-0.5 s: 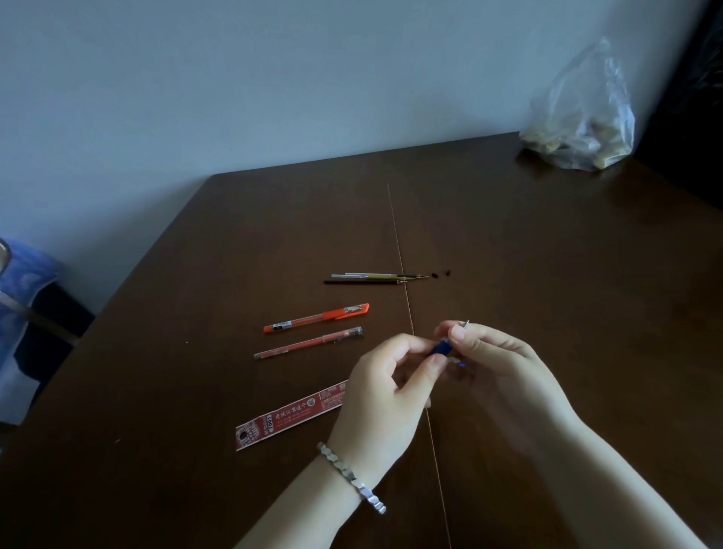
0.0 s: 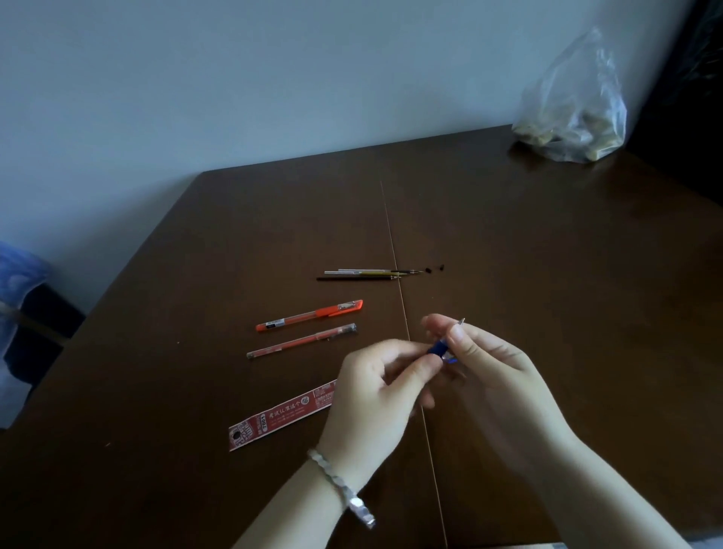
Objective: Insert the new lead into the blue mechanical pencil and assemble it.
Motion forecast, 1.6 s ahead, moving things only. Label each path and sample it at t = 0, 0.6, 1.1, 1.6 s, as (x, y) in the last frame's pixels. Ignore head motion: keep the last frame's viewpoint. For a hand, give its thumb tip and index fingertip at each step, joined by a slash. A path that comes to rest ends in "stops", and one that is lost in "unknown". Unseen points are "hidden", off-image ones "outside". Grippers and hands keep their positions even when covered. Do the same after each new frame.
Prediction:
blue pen: (435, 351) (411, 351) (400, 370) (389, 390)
clear pen cap with blue clip: (451, 360) (446, 352) (443, 347) (418, 381)
left hand: (438, 353)/(451, 351) (414, 353)/(418, 339) unknown
right hand: (452, 331)/(419, 329) (418, 338)/(400, 347) (449, 346)/(442, 341) (424, 373)/(405, 369)

